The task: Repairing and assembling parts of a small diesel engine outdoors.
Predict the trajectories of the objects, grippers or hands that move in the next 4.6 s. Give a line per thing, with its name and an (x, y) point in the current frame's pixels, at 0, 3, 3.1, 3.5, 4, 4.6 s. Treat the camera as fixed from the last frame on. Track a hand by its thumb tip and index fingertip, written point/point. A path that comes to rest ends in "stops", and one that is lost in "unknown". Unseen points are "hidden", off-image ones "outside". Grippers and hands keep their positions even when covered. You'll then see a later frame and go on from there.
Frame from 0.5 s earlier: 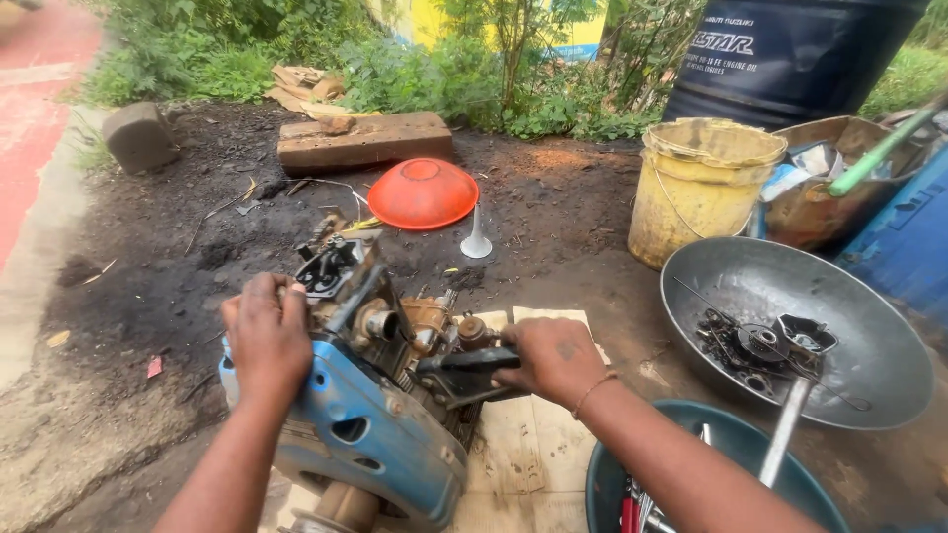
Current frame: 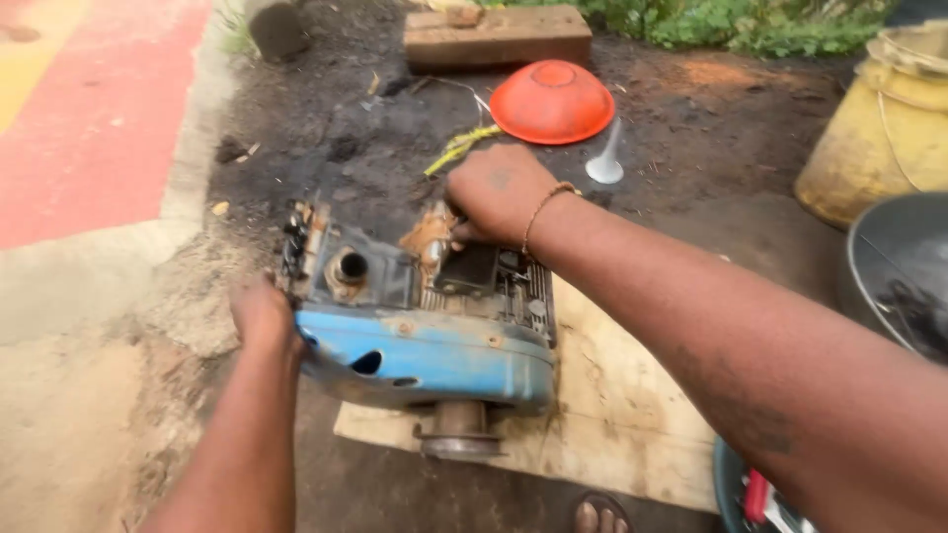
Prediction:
small diesel engine with blue cover: (422, 326) (447, 337) (451, 336) (428, 338) (433, 311) (429, 310)
T-handle socket wrench with blue grip: hidden hidden outside outside (782, 220) (383, 139)
left hand: (261, 276)/(268, 274) (446, 183)/(407, 182) (447, 183)/(407, 181) (451, 194)/(414, 177) (407, 234)/(414, 214) (394, 255)/(401, 255)
right hand: (454, 244)/(470, 216) outside outside outside (751, 159)/(746, 143) (341, 122)/(378, 111)

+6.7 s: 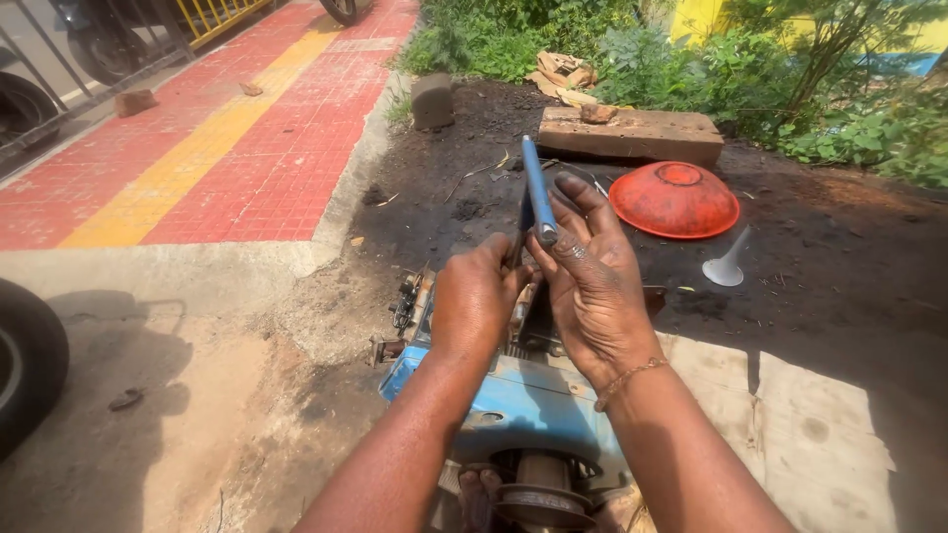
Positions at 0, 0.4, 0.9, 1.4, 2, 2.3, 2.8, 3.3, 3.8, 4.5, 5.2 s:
small diesel engine with blue cover: (526, 385) (526, 385) (526, 385) (526, 385) (526, 385) (526, 385) (526, 385) (526, 385) (526, 385) (541, 360) (542, 362)
T-handle socket wrench with blue grip: (529, 215) (540, 216) (523, 216) (519, 216) (578, 196) (684, 209) (856, 360) outside (930, 335) (888, 363) (882, 370)
left hand: (533, 266)/(517, 260) (527, 288)/(523, 275) (519, 295)/(514, 274) (516, 306)/(503, 291) (492, 377)/(492, 358) (499, 357)/(484, 355) (813, 372)/(816, 375) (741, 406)/(739, 411) (755, 395)/(753, 375) (677, 407)/(677, 407) (668, 403)/(672, 406)
right hand: (538, 230)/(560, 179) (556, 206)/(540, 193) (541, 209)/(525, 192) (528, 220)/(515, 204) (606, 182)/(570, 177) (722, 187)/(658, 205) (823, 404)/(809, 369) outside outside/(945, 335) (932, 341)/(894, 364) (881, 328)/(876, 328)

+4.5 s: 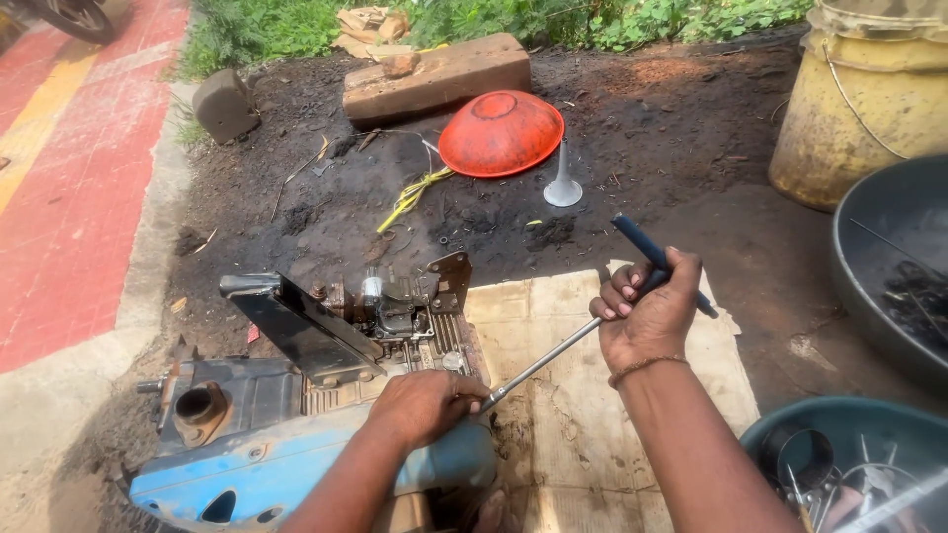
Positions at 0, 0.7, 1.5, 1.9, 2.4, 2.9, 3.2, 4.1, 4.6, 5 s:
small diesel engine with blue cover: (318, 415) (317, 418) (312, 423) stops
T-handle socket wrench with blue grip: (644, 286) (638, 298) (621, 303) (633, 308) (616, 311) (631, 307) (627, 310) (651, 316) (714, 318) (751, 374)
left hand: (478, 407)/(486, 402) (470, 405)/(481, 402) (480, 409)/(485, 396) (478, 408)/(481, 400) (489, 402)/(495, 388) (531, 382)/(534, 386) (529, 396)/(520, 397) (496, 421)/(483, 391) (480, 424)/(466, 411) (509, 382)/(490, 380)
right hand: (676, 245)/(648, 286) (626, 249)/(621, 251) (613, 227)/(597, 234) (665, 274)/(657, 281) (615, 251)/(619, 256) (652, 277)/(633, 272) (638, 302)/(642, 297) (647, 299)/(631, 303) (715, 275)/(692, 285) (747, 394)/(754, 397)

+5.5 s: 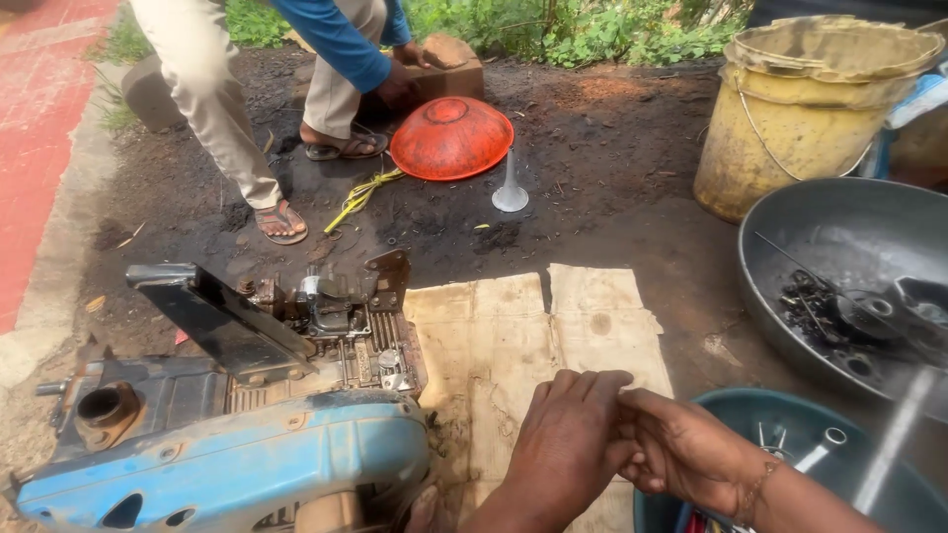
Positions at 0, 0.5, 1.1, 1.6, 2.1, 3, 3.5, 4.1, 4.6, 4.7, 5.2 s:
small diesel engine with blue cover: (244, 415) (244, 415) (222, 449) (216, 491) (247, 449) (395, 352) (397, 335) (426, 330) (430, 329) (409, 331) (409, 331)
T-handle socket wrench with blue grip: (676, 424) (672, 508) (672, 508) (672, 508) (672, 508) (672, 508) (672, 508) (672, 508) outside (740, 531) outside
left hand: (627, 447)/(623, 382) (153, 366)/(137, 350) (75, 472)/outside outside outside (357, 250)/(345, 221) (478, 218)/(442, 174) (444, 227)/(416, 166) (484, 268)/(463, 229) (512, 345)/(512, 362) (619, 497)/(639, 499)
right hand: (633, 388)/(610, 422) (742, 275)/(744, 240) (54, 314)/(91, 276) (95, 325)/(140, 287) (209, 280)/(253, 269) (510, 234)/(521, 230) (502, 263)/(497, 260) (663, 422)/(661, 406) outside/(727, 532) outside/(751, 514) outside

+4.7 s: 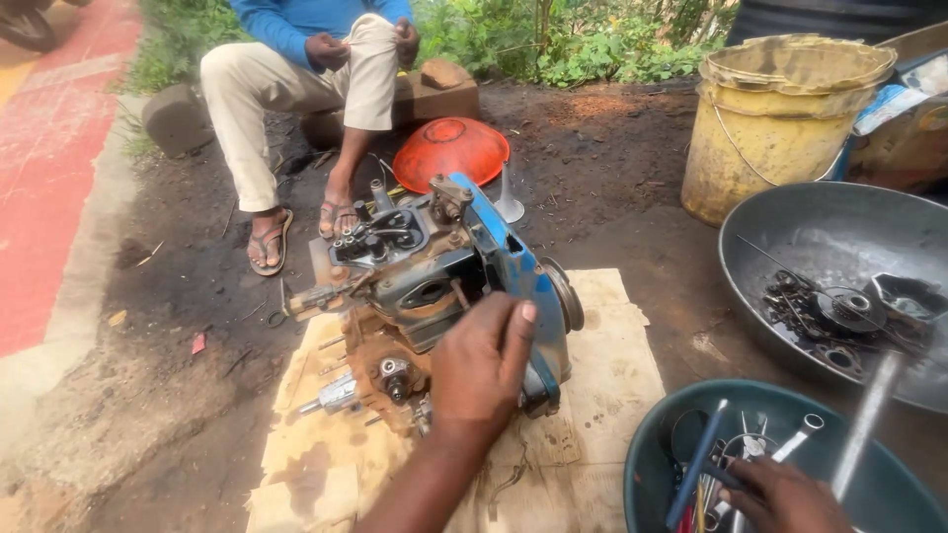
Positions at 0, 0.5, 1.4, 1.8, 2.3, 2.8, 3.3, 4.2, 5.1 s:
T-handle socket wrench with blue grip: (718, 474) outside outside outside (640, 530) outside outside outside outside
left hand: (528, 301)/(527, 319) (615, 446)/(633, 448) (575, 441)/(587, 442) (595, 474)/(622, 490) (628, 491)/(654, 516) (631, 486)/(641, 516) (627, 476)/(636, 503) (624, 469)/(629, 492) (610, 464)/(617, 486)
right hand: (726, 492)/(732, 470) outside outside outside outside outside outside outside outside

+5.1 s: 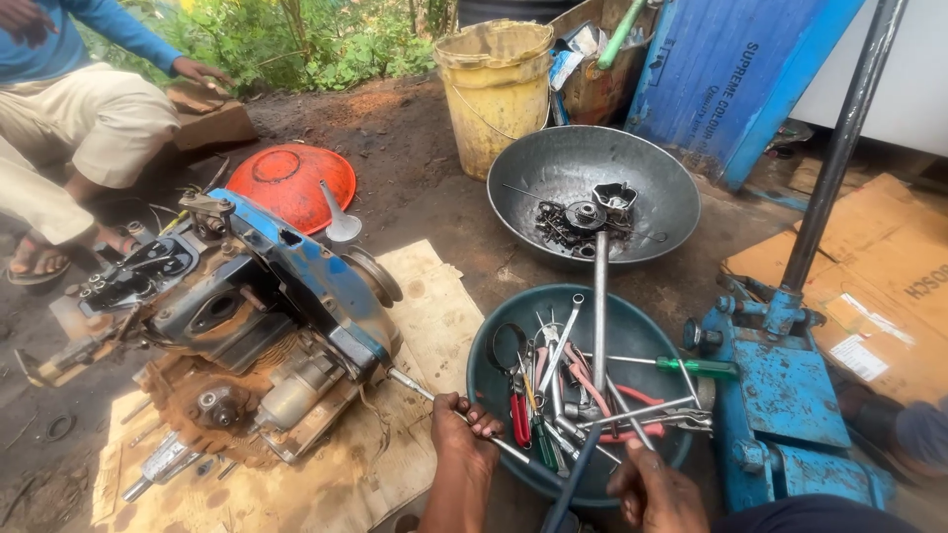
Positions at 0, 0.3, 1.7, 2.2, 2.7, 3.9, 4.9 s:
small diesel engine with blue cover: (252, 333) (252, 333) (252, 333) (245, 338) (220, 329) (255, 313) (256, 360)
left hand: (451, 394)/(459, 408) (442, 391)/(455, 400) (404, 206)/(398, 200) (197, 258)/(158, 237) (155, 276)/(142, 238) (177, 236)/(161, 233) (150, 313)/(147, 275)
right hand: (636, 442)/(618, 478) (538, 446)/(541, 424) unknown

